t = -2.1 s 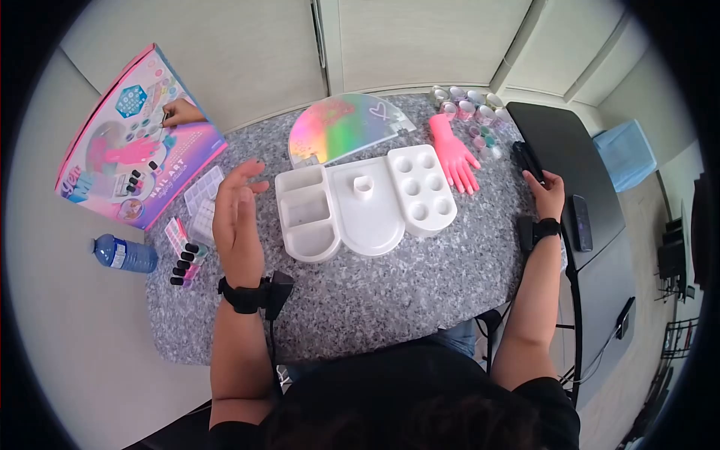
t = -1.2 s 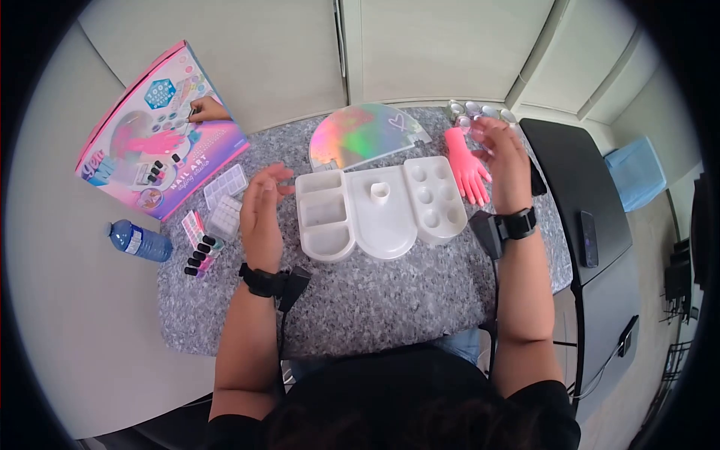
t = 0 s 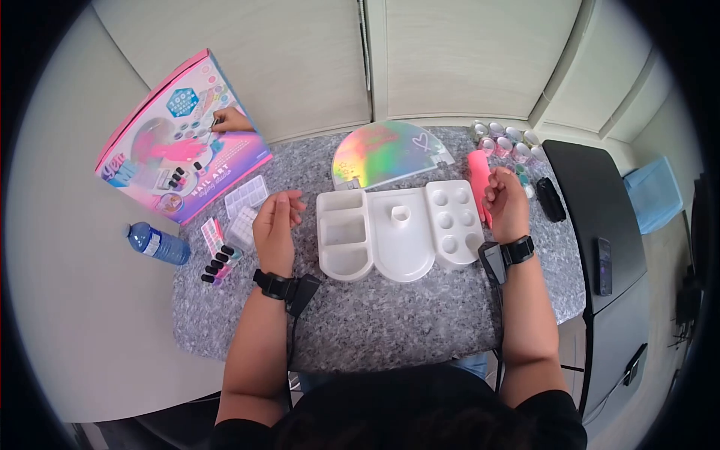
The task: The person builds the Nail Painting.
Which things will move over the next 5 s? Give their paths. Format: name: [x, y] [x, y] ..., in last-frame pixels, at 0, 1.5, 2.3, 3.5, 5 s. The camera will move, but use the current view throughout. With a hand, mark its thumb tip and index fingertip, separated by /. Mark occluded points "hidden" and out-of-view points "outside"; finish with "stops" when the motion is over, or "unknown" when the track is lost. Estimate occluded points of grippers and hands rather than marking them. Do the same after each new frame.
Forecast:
green glitter pot: [520, 170] [520, 170] [520, 170] [466, 192] hidden
pink glitter pot: [513, 180] [513, 180] [513, 180] hidden [447, 221]
left hand: [281, 192]/[299, 192] [326, 214]/[320, 193] [282, 187]/[299, 178] [285, 187]/[310, 184] [281, 184]/[306, 183]
right hand: [500, 166]/[495, 171] [509, 169]/[509, 156] [445, 197]/[440, 181] [472, 197]/[468, 183] [452, 224]/[454, 216]

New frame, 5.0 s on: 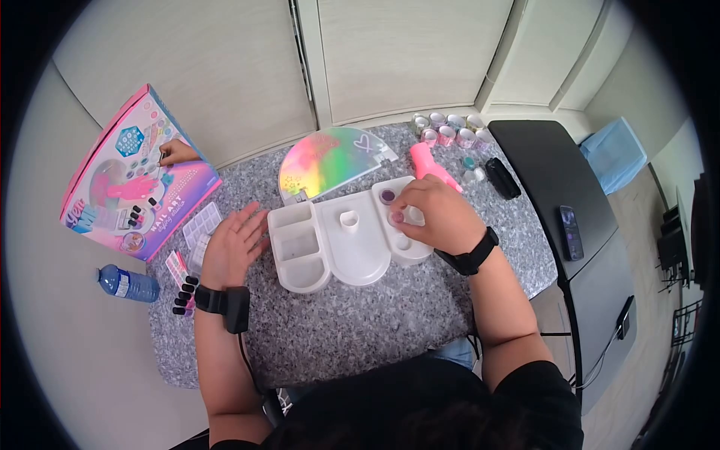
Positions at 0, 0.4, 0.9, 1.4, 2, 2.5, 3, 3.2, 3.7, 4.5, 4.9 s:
teal glitter pot: [469, 163] [469, 167] [443, 162] [420, 210] stops
silver glitter pot: [468, 177] hidden hidden hidden [475, 173] [408, 239] stops
white glitter pot: [479, 174] [479, 174] [479, 174] [479, 174] [479, 174] [479, 174] [481, 172] [480, 174] [427, 234] [423, 237] hidden
left hand: [230, 208]/[255, 202] [235, 209]/[259, 203] [235, 209]/[260, 204] [236, 208]/[260, 204] [237, 209]/[262, 204] [239, 210]/[263, 205] [239, 209]/[263, 204] [240, 208]/[264, 204] [239, 210]/[263, 205] [135, 248]/[140, 230] [180, 307]/[167, 299]
right hand: [400, 220]/[401, 212] [455, 167]/[454, 159] [448, 165]/[451, 153] [430, 217]/[417, 189] [468, 181]/[463, 158] [413, 248]/[393, 219] [475, 168]/[477, 155] [480, 177]/[480, 164] [436, 238]/[429, 211] [420, 171]/[424, 163] [407, 194]/[408, 186]

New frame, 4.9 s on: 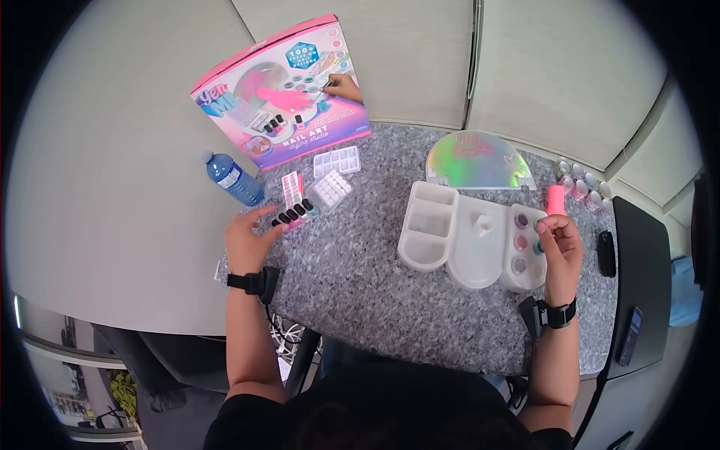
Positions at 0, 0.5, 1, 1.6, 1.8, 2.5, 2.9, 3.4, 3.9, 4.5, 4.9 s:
purple nail polish bottle: [278, 225] [341, 237] [410, 241] stops
light pink nail polish bottle: [287, 220] [287, 220] [287, 220] [285, 219] [280, 221] [424, 240] stops
hot pink nail polish bottle: [295, 217] [295, 217] [295, 217] [295, 217] [295, 217] [295, 217] [295, 217] [292, 216] [428, 245] stops
left hand: [281, 223]/[272, 210] [346, 238]/[339, 222] [413, 246]/[411, 229] [295, 215]/[282, 203] [287, 219]/[279, 214] [434, 245]/[428, 230] [429, 245]/[423, 220] [296, 213]/[287, 203] [428, 243]/[424, 224] [435, 244]/[441, 219] [333, 203]/[296, 175]
right hand: [539, 225]/[543, 219] [530, 230]/[533, 225] [528, 235]/[532, 230] [527, 233]/[531, 228] [528, 232]/[532, 226] [529, 234]/[532, 229] [526, 241]/[530, 234] [527, 240]/[531, 234] [524, 239]/[528, 232] [529, 237]/[533, 230] [531, 237]/[535, 229]

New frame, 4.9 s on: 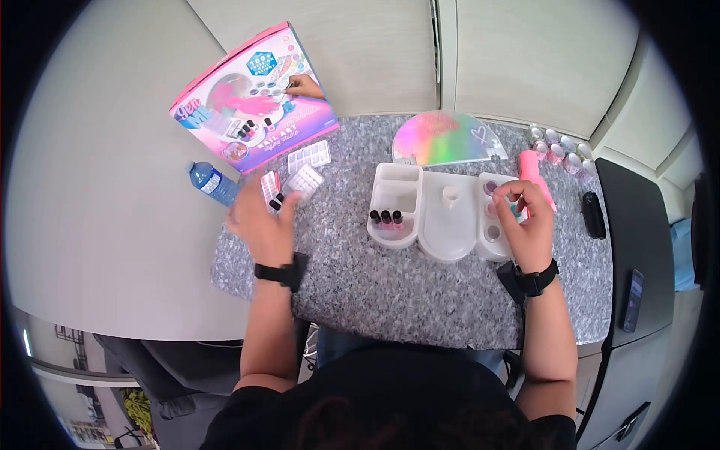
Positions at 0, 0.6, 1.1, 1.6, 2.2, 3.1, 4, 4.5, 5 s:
white nail polish bottle: [277, 207] [311, 211] [405, 219] stops
teal nail polish bottle: [282, 200] [282, 200] [282, 200] [301, 210] [326, 223] [394, 226] stops
dark patterned curled foil strip: [536, 133] [536, 133] [536, 133] [536, 133] [536, 133] [536, 133] [537, 134] [459, 241] [439, 288]
purple patterned curled foil strip: [551, 136] [551, 136] [551, 136] [551, 136] [551, 136] [551, 136] [515, 173] [477, 207] [463, 275]
left hand: [301, 192]/[264, 170] [308, 214]/[299, 203] [401, 222]/[402, 212] [347, 198]/[331, 173] [316, 224]/[316, 215] [388, 220]/[385, 207] [324, 157]/[344, 161] [327, 166]/[347, 170] [385, 218]/[392, 214]
right hand: [498, 200]/[501, 192] [494, 200]/[497, 192] [497, 200]/[500, 192] [497, 201]/[500, 194] [494, 202]/[497, 195] [494, 203]/[495, 193] [539, 129]/[543, 134] [504, 246]/[479, 231] [467, 303]/[458, 283]

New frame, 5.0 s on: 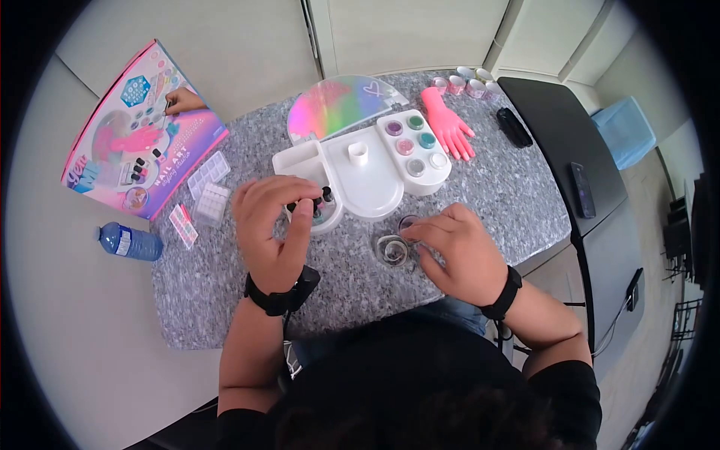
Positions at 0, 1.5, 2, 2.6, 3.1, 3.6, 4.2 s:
purple patterned curled foil strip: [409, 227] [393, 251] stops
pale blue curled foil strip: [465, 73] [465, 73] [465, 73] [465, 73] [457, 55] [444, 228] [437, 248]
yellow patterned curled foil strip: [484, 75] [484, 75] [484, 75] [486, 74] [476, 118] [453, 199] [453, 212]
left hand: [306, 199]/[312, 193] [364, 258]/[355, 257] [363, 258]/[366, 248] [363, 251]/[382, 232] [366, 252]/[378, 223] [371, 259]/[378, 233] [385, 272]/[398, 247]
right hand: [426, 253]/[409, 237] [413, 275]/[410, 270] [416, 268]/[397, 260] [480, 72]/[475, 68] [473, 57]/[464, 56] [490, 228]/[457, 213] [451, 269]/[444, 261]

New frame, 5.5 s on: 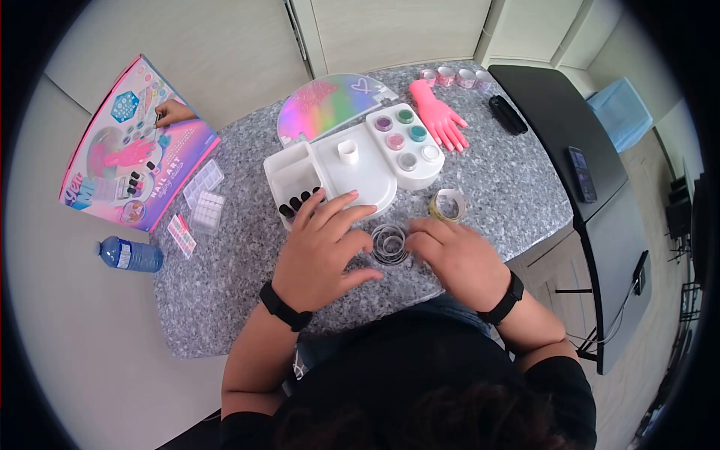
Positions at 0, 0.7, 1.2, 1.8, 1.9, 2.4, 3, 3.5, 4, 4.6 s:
dark patterned curled foil strip: [389, 244] [394, 238] [391, 249] [394, 248] [394, 248] [392, 250] [393, 249] [380, 245] [382, 250] [378, 233]
purple patterned curled foil strip: [390, 243] hidden hidden hidden hidden hidden [391, 248] [382, 243] [380, 240] [377, 237]
pale blue curled foil strip: [394, 244] [398, 236] [399, 248] [396, 248] [396, 248] [393, 249] [394, 249] [379, 245] [382, 248] [380, 231]
yellow patterned curled foil strip: [448, 206] [448, 206] [448, 206] [446, 209] [448, 209] [390, 255] [390, 258] [376, 246] [383, 251] [385, 236]
left hand: [373, 274]/[363, 250] [375, 265]/[381, 249] [368, 255]/[368, 255] [380, 272]/[379, 250] [385, 277]/[386, 248] [366, 254]/[370, 251] [360, 255]/[358, 257] [348, 254]/[347, 260] [373, 286]/[372, 274] [365, 264]/[357, 253]
right hand: [426, 254]/[412, 244] [426, 241]/[410, 231] [449, 238]/[436, 237] [451, 231]/[447, 221] [459, 226]/[457, 213] [413, 276]/[412, 262] [444, 276]/[434, 273] [428, 261]/[408, 257] [405, 263]/[402, 258] [416, 158]/[409, 142]

